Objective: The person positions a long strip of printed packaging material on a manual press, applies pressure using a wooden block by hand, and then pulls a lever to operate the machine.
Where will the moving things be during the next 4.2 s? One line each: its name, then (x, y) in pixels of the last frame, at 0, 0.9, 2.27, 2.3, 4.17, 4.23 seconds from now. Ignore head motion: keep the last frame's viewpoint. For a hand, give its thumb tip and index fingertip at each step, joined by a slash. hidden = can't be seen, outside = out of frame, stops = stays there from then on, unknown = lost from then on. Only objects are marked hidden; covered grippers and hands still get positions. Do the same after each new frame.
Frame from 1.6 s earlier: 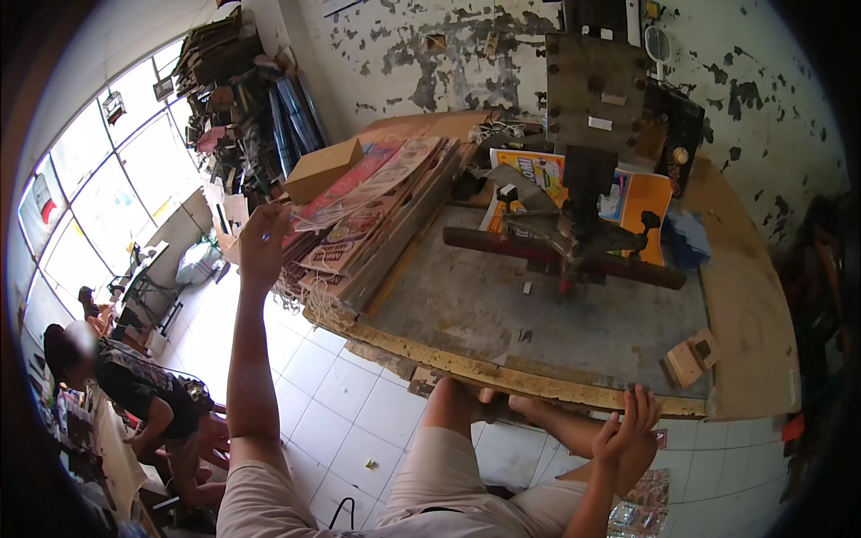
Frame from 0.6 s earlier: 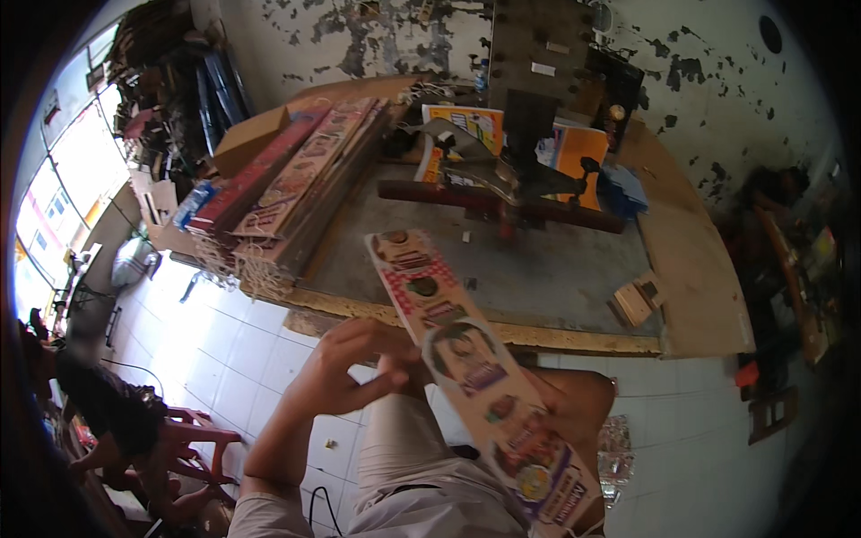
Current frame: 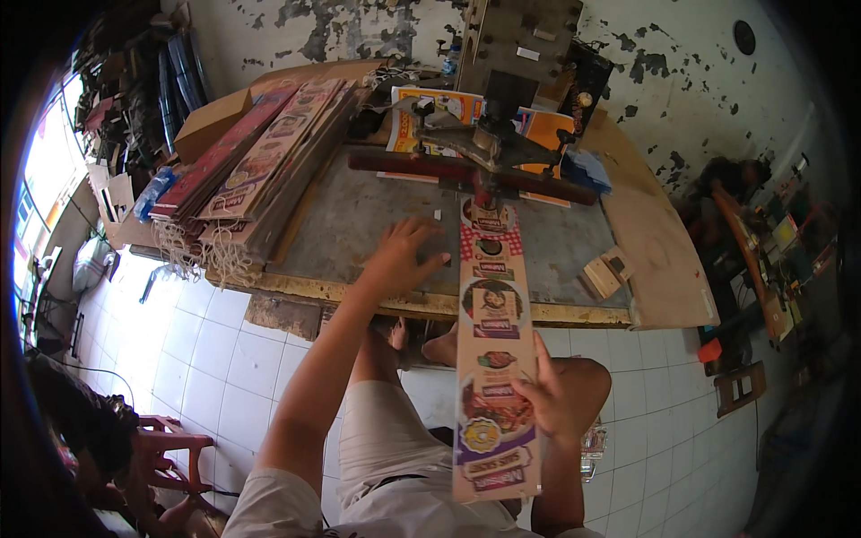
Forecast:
long printed Mahsuri cardboard strip: (494, 327) (487, 299) (481, 310) (482, 310) (489, 303) (489, 303)
left hand: (442, 258)/(440, 232) (442, 285)/(446, 246) stops
right hand: (515, 382)/(532, 332) (507, 272)/(513, 251) (500, 284)/(505, 260) stops

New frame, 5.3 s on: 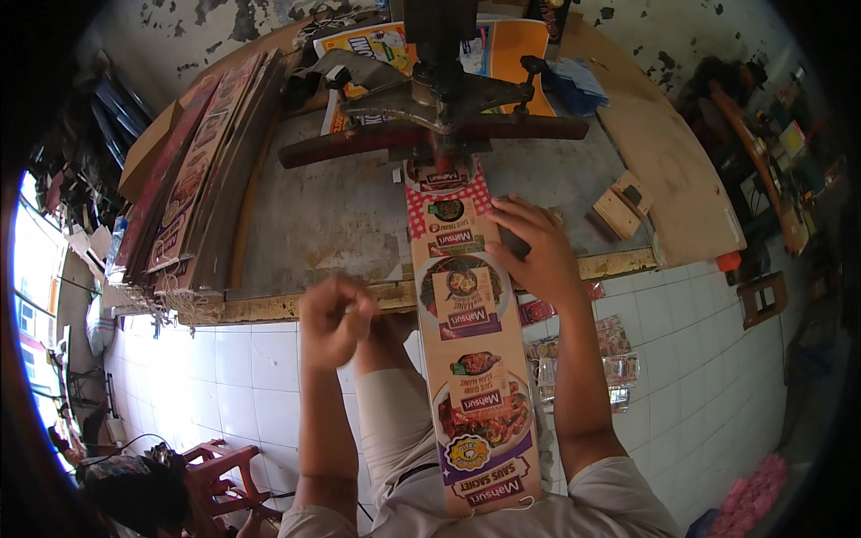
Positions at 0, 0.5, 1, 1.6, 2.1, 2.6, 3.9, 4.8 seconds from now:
long printed Mahsuri cardboard strip: (468, 319) (466, 313) (443, 329) (435, 331) (424, 333) (413, 333) (468, 319) (468, 318)
wooden block with dark metal patch: (623, 206) (623, 206) (623, 206) (623, 206) (623, 206) (617, 208) (534, 217) (534, 217)
left hand: (367, 300)/(365, 301) (367, 323)/(339, 303) outside unknown
right hand: (491, 247)/(493, 214) (489, 248)/(492, 216) (499, 244)/(499, 214) (496, 244)/(496, 213) (497, 244)/(497, 214) (605, 219)/(612, 199) (601, 245)/(605, 230) (599, 227)/(603, 219)

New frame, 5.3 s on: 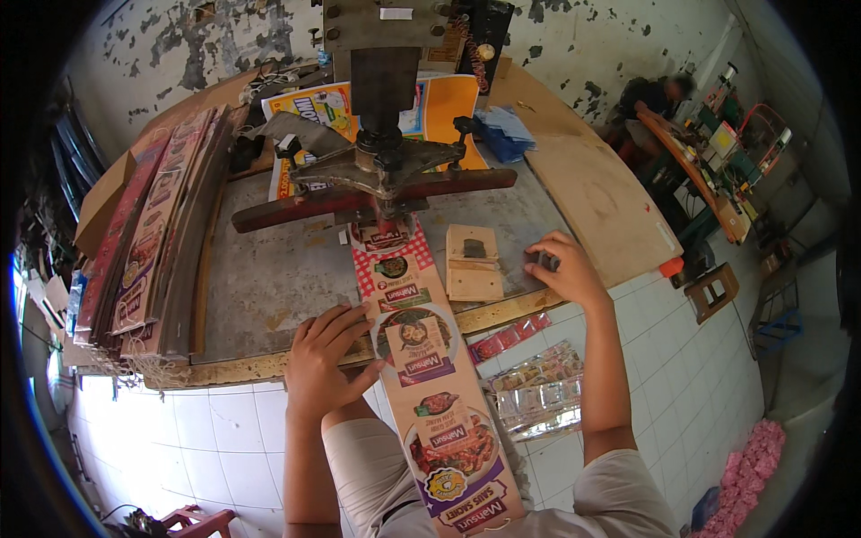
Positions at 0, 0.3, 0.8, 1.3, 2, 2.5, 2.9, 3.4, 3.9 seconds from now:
small metal clip: (545, 261) (548, 256) (504, 234) hidden hidden hidden hidden hidden hidden
right hand: (530, 268)/(532, 255) (540, 251)/(539, 248) (494, 224)/(487, 212) (491, 245)/(473, 212) (475, 259)/(472, 211) (477, 261)/(470, 214) (475, 261)/(472, 215) (488, 287)/(490, 259) (479, 312)/(476, 284)

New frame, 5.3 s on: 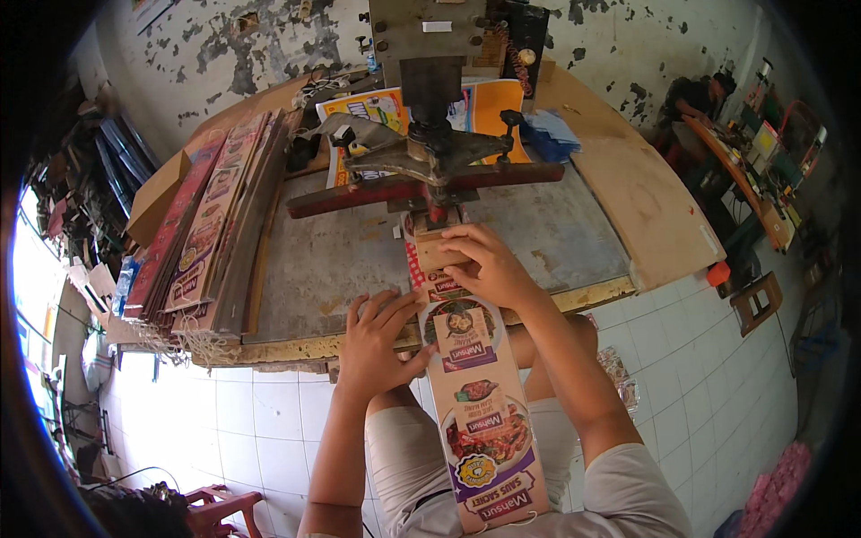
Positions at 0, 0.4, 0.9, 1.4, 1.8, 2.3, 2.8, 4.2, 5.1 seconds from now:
wooden block with dark metal patch: (440, 247) (438, 245) (441, 245) (438, 244) (440, 245) (441, 244) (441, 245) (438, 260) (621, 243)
left hand: (429, 347)/(418, 305) (430, 348)/(418, 306) (432, 347)/(420, 307) (428, 349)/(414, 310) (428, 348)/(413, 310) (430, 349)/(418, 308) (399, 268)/(407, 242) (401, 284)/(410, 260) (400, 354)/(387, 333)
right hand: (449, 272)/(445, 250) (449, 268)/(444, 248) (456, 258)/(454, 238) (476, 251)/(469, 232) (476, 251)/(470, 235) (474, 245)/(472, 230) (457, 264)/(461, 235) (459, 280)/(460, 253) (623, 265)/(634, 253)

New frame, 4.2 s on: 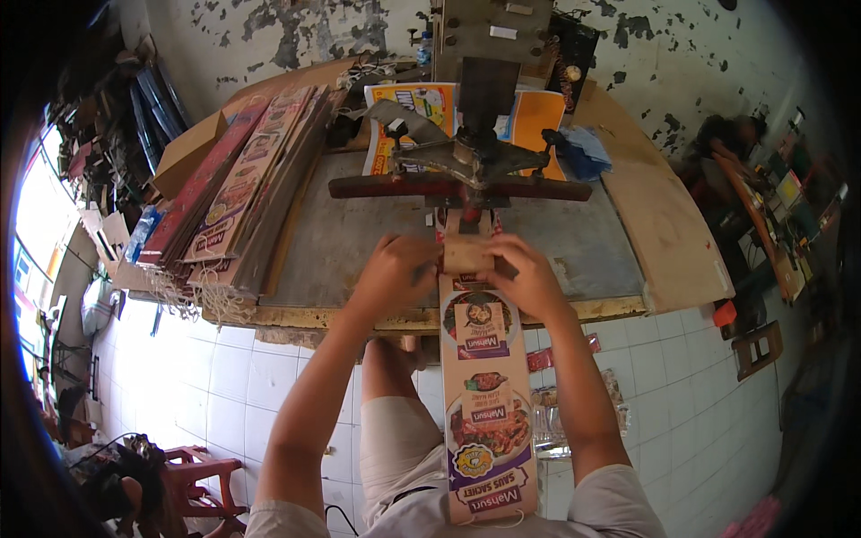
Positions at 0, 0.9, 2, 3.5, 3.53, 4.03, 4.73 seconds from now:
wooden block with dark metal patch: (468, 253) (639, 264) stops
left hand: (429, 271)/(441, 249) (415, 340)/(405, 317) (415, 343)/(404, 321) (415, 343)/(404, 322) (415, 343)/(404, 322) (415, 343)/(405, 322) (415, 340)/(410, 314)
right hand: (485, 275)/(490, 250) (639, 287)/(651, 278) (570, 334)/(585, 308) unknown

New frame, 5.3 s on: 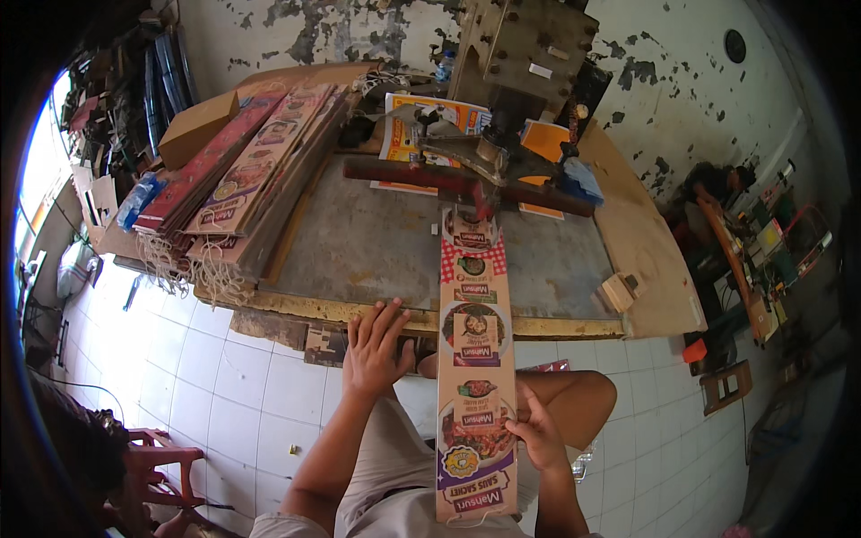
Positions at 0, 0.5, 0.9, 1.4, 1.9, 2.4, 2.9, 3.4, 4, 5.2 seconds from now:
long printed Mahsuri cardboard strip: (476, 351) (476, 324) (474, 316) (475, 318) (475, 318) (474, 319) (473, 321) (473, 321) (467, 321) (465, 326)
left hand: (405, 341)/(404, 312) (418, 327)/(418, 300) (438, 336)/(437, 306) (438, 338)/(436, 306) (438, 340)/(435, 307) (437, 342)/(434, 307) (437, 340)/(436, 306) (437, 340)/(437, 306) (422, 337)/(429, 311) (414, 343)/(423, 321)
right hand: (508, 421)/(514, 382) (509, 370)/(515, 336) (515, 355)/(523, 326) (509, 320)/(509, 297) (508, 320)/(507, 297) (509, 320)/(507, 298) (507, 320)/(507, 297) (507, 321)/(507, 297) (554, 306)/(559, 285) (559, 316)/(572, 296)

